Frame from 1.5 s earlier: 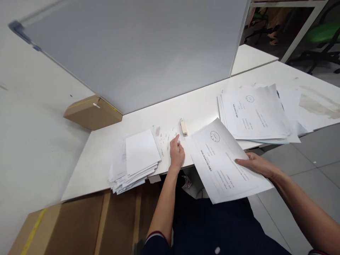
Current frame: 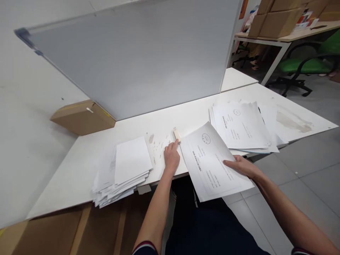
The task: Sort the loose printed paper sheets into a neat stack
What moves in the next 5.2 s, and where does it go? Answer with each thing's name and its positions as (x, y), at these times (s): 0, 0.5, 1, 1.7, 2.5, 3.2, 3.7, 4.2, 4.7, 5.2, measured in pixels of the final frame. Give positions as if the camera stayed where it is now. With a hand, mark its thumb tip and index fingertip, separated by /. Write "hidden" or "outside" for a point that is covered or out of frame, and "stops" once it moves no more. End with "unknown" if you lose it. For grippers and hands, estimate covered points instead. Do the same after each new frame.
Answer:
large printed sheets with round seal: (212, 162) (227, 146) (231, 137) (237, 125) stops
small blank white sheets: (132, 159) (132, 159) (134, 158) (158, 162) (192, 182) (191, 179) (186, 175) (189, 165) (179, 152) (179, 157)
left hand: (174, 151)/(178, 139) (174, 149)/(172, 137) (145, 175)/(142, 168) (166, 177)/(169, 173) (167, 184)/(176, 186) (170, 181)/(172, 183) (172, 183)/(175, 184) (165, 170)/(164, 162) (163, 160)/(166, 159) (161, 158)/(161, 151)
right hand: (224, 161)/(222, 164) (238, 150)/(239, 153) unknown

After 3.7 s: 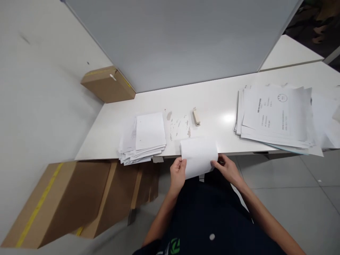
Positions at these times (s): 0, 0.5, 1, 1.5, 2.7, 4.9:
small blank white sheets: (199, 156) (207, 149) (197, 134) (196, 139) (213, 152) hidden
left hand: (186, 160)/(188, 162) (184, 148)/(184, 140) (182, 138)/(184, 138) (181, 135)/(180, 129) (185, 139)/(185, 138) (184, 145)/(186, 137)
right hand: (213, 161)/(213, 159) (215, 144)/(212, 138) (211, 137)/(208, 132) (211, 135)/(208, 134) (223, 142)/(225, 146) unknown

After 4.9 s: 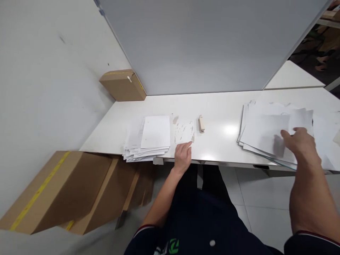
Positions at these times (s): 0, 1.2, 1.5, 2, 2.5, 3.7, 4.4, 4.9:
hole-punched white sheets: (156, 132) (165, 132) (183, 139) (194, 152) (205, 133) (209, 150) (219, 150) (221, 148)
left hand: (189, 148)/(191, 141) (152, 147)/(154, 143) (168, 157)/(172, 153) (175, 159)/(174, 152) (188, 138)/(188, 134) (197, 149)/(193, 141) (197, 138)/(197, 131) (199, 135)/(201, 126)

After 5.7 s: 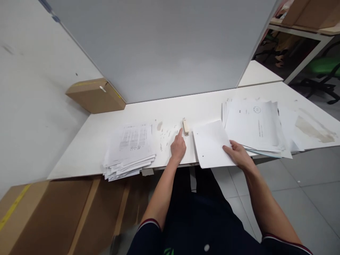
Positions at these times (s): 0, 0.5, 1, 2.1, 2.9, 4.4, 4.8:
hole-punched white sheets: (214, 145) (246, 125) (241, 125) stops
small sheets printed with tables: (134, 140) (134, 140) (136, 140) (180, 165) (187, 143) (189, 147) (197, 153)
left hand: (182, 139)/(182, 129) (183, 143)/(182, 134) (148, 154)/(139, 147) (172, 179)/(170, 173) (170, 148)/(173, 146) (176, 151)/(178, 149) (172, 146)/(172, 143)
right hand: (224, 146)/(221, 142) (258, 128)/(263, 126) (213, 148)/(212, 143) (194, 159)/(190, 158) (200, 145)/(199, 139) (210, 141)/(207, 145) (209, 150)/(211, 152)

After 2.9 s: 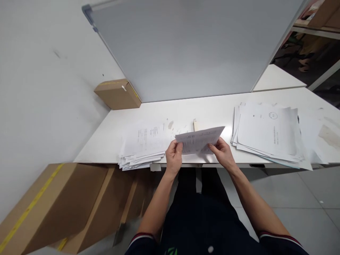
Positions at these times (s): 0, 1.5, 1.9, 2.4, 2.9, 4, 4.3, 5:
small sheets printed with tables: (198, 141) (198, 146) (207, 152) (217, 153) (216, 150) (261, 127) (257, 131) (257, 131)
left hand: (181, 144)/(183, 143) (186, 150)/(187, 148) (183, 144)/(182, 142) (191, 142)/(193, 134) (193, 139)/(195, 129) (175, 153)/(175, 146) (165, 153)/(159, 145) (159, 148)/(160, 147)
right hand: (210, 145)/(209, 140) (221, 142)/(217, 145) (218, 151)/(220, 154) (224, 156)/(223, 157) (223, 153)/(223, 155) (275, 130)/(279, 132) (248, 138)/(250, 133) (211, 154)/(210, 150)

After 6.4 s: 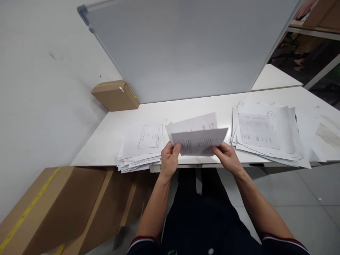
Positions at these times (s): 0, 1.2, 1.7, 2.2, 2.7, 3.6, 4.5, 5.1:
small sheets printed with text: (197, 138) (198, 150) (198, 148) (211, 157) (213, 151) (245, 133) (254, 131) (254, 131)
small sheets with printed rectangular frame: (149, 137) (149, 137) (149, 137) (149, 137) (149, 137) (149, 137) (150, 138) (169, 142)
left hand: (179, 145)/(181, 140) (189, 155)/(190, 152) (184, 150)/(184, 148) (187, 147)/(186, 139) (190, 139)/(193, 130) (188, 139)/(190, 130) (160, 154)/(156, 146) (156, 146)/(159, 143)
right hand: (212, 148)/(207, 143) (224, 147)/(215, 150) (219, 148)/(220, 151) (221, 158)/(219, 159) (222, 154)/(220, 155) (255, 138)/(256, 141) (205, 152)/(203, 150) (200, 156)/(194, 154)

